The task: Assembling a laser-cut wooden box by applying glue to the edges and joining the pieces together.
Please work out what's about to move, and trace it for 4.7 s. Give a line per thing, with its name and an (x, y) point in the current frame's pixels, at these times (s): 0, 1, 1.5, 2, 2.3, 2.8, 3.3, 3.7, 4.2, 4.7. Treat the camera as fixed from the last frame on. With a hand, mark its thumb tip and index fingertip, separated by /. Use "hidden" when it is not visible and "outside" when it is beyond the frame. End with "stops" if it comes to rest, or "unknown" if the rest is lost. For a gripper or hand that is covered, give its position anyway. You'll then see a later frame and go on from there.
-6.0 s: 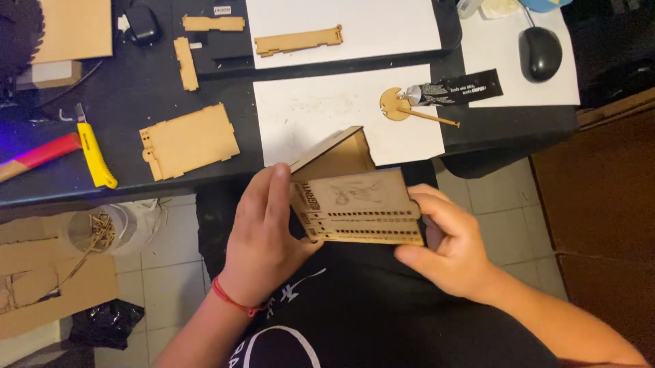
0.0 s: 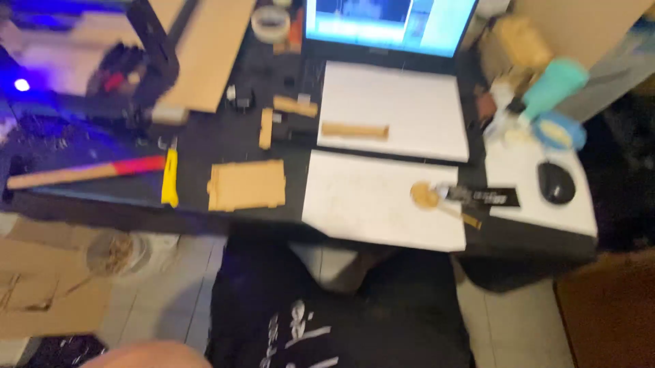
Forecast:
plain rectangular wooden panel: (248, 185) (248, 185) (248, 185) (248, 185) (248, 185) (248, 185) (254, 181) (257, 183) (270, 194) (352, 183)

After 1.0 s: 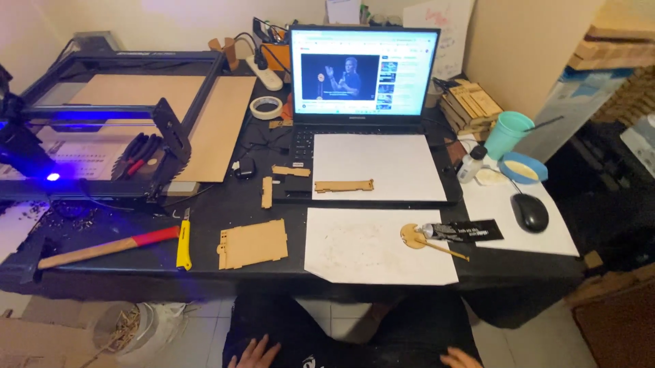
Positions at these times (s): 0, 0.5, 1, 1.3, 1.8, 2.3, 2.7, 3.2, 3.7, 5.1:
plain rectangular wooden panel: (254, 243) (254, 243) (254, 243) (254, 243) (254, 243) (255, 236) (258, 238) (270, 244) (343, 227) (364, 233)
left hand: (289, 367)/(282, 344) (296, 345)/(284, 312) (295, 343)/(284, 313) (277, 324)/(281, 319) (253, 271)/(252, 222) (247, 262)/(246, 236) (248, 263)/(252, 215) (249, 234)/(281, 252) (297, 232)/(306, 230) (312, 264)/(325, 259)
right hand: outside/(437, 356) (419, 341)/(418, 314) (421, 331)/(421, 309) (422, 333)/(421, 310) (424, 338)/(422, 314) (424, 334)/(422, 313) (426, 332)/(423, 313) (393, 278)/(388, 267) (382, 233)/(378, 237) (464, 278)/(456, 264)

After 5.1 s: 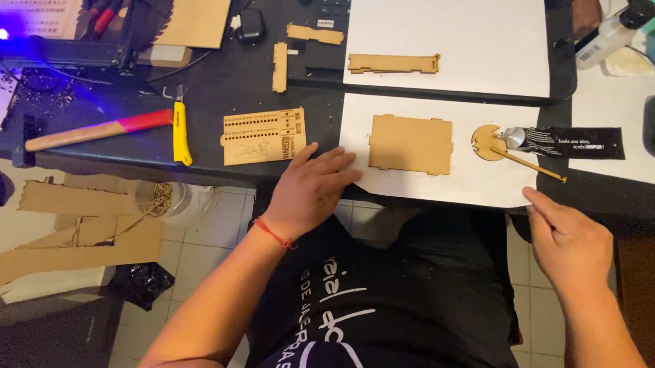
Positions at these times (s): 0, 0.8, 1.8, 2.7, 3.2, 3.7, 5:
left hand: (340, 181)/(358, 176) (310, 122)/(334, 112) (326, 122)/(327, 131) (308, 131)/(313, 134) (48, 91)/(55, 81) (40, 71)/(23, 82) (111, 100)/(88, 81)
right hand: (536, 212)/(529, 192) (469, 270)/(461, 260) (467, 267)/(459, 260) (473, 267)/(464, 259) (467, 261)/(461, 255) stops

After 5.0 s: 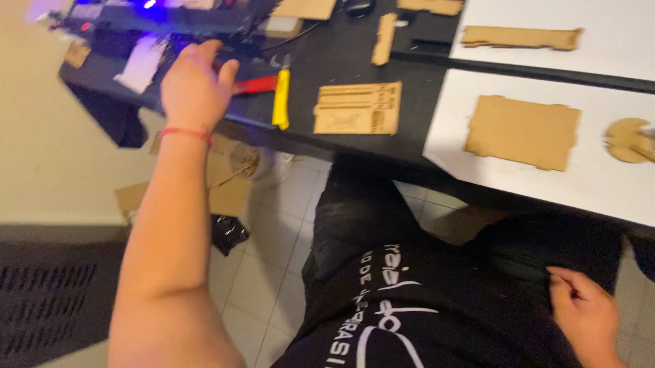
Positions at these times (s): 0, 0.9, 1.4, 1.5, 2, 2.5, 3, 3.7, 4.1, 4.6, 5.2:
long notched wooden strip: (521, 37) (521, 37) (531, 23) (543, 8) (494, 83) (523, 90) outside outside (649, 82) (637, 102) (642, 98)
left hand: (232, 65)/(218, 48) (483, 49)/(489, 38) (505, 27)/(512, 19) (516, 24)/(537, 3) (488, 114)/(519, 78) (494, 111)/(495, 90) (635, 93)/(592, 94) (578, 98)/(640, 86) (563, 101)/(626, 95) (597, 141)/(609, 121) (605, 146)/(617, 115)
right hand: (557, 280)/(550, 270) (610, 262)/(595, 252) (597, 279)/(583, 268) (590, 276)/(575, 265) (543, 189)/(543, 149) (579, 129)/(592, 99) outside outside outside outside (618, 193)/outside

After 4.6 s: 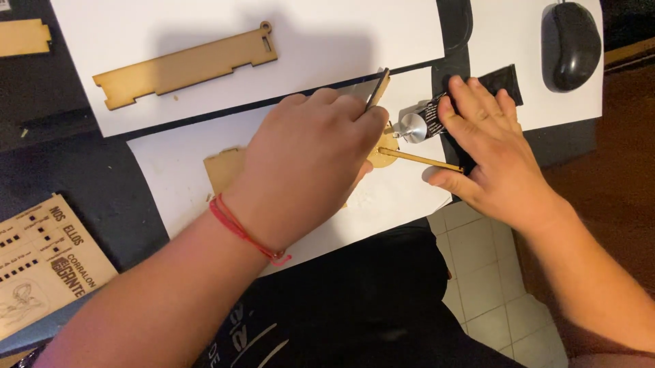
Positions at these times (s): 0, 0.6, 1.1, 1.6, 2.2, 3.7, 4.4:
long notched wooden strip: (377, 92) (378, 84) (377, 83) (375, 81) stops
black glue tube: (460, 105) (457, 103) (449, 102) (448, 104) (443, 108) (433, 113) (436, 111)
left hand: (364, 156)/(365, 134) (373, 156)/(368, 123) (366, 152)/(363, 129) (362, 155)/(360, 133) (359, 155)/(356, 131) (335, 133)/(353, 138) (362, 159)/(356, 129)
right hand: (430, 180)/(441, 101) (402, 193)/(432, 92) (407, 182)/(431, 94) (505, 35)/(529, 91) (462, 59)/(491, 95) (425, 113)/(484, 89) (434, 106)/(477, 93)

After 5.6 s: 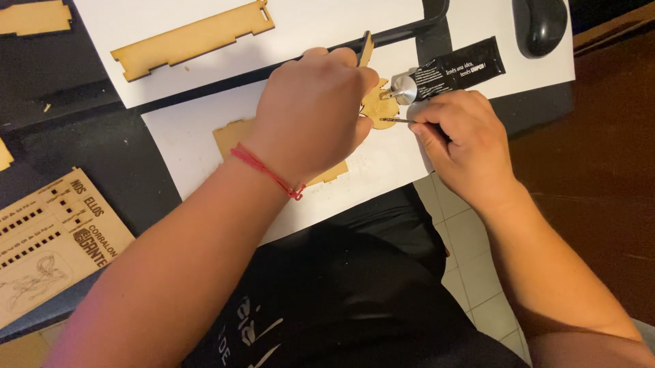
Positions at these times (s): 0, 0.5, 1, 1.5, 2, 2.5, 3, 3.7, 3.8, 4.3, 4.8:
long notched wooden strip: (365, 53) (365, 52) (363, 52) (367, 49) (362, 49) (359, 48) (377, 32) (369, 33) (368, 32) (366, 11) (351, 43)
thin wooden applicator stick: (409, 122) (416, 125) (408, 120) (410, 129) (407, 128) (406, 110) (406, 108) (413, 107) (409, 118) (432, 100) (435, 95)
left hand: (356, 121)/(348, 108) (352, 119)/(347, 108) (361, 122)/(349, 104) (341, 118)/(352, 96) (358, 136)/(356, 93) (353, 130)/(367, 62) (373, 125)/(385, 50) (366, 125)/(380, 44) (369, 126)/(379, 44) (322, 128)/(380, 27) (313, 114)/(363, 14)
right hand: (416, 124)/(417, 118) (424, 132)/(425, 130) (416, 128)/(415, 127) (412, 130)/(411, 132) (409, 132)/(409, 133) (415, 115)/(412, 116) (417, 113)/(414, 117) (420, 115)/(421, 114) (415, 121)/(414, 118) (451, 104)/(438, 104) (447, 108)/(442, 109)

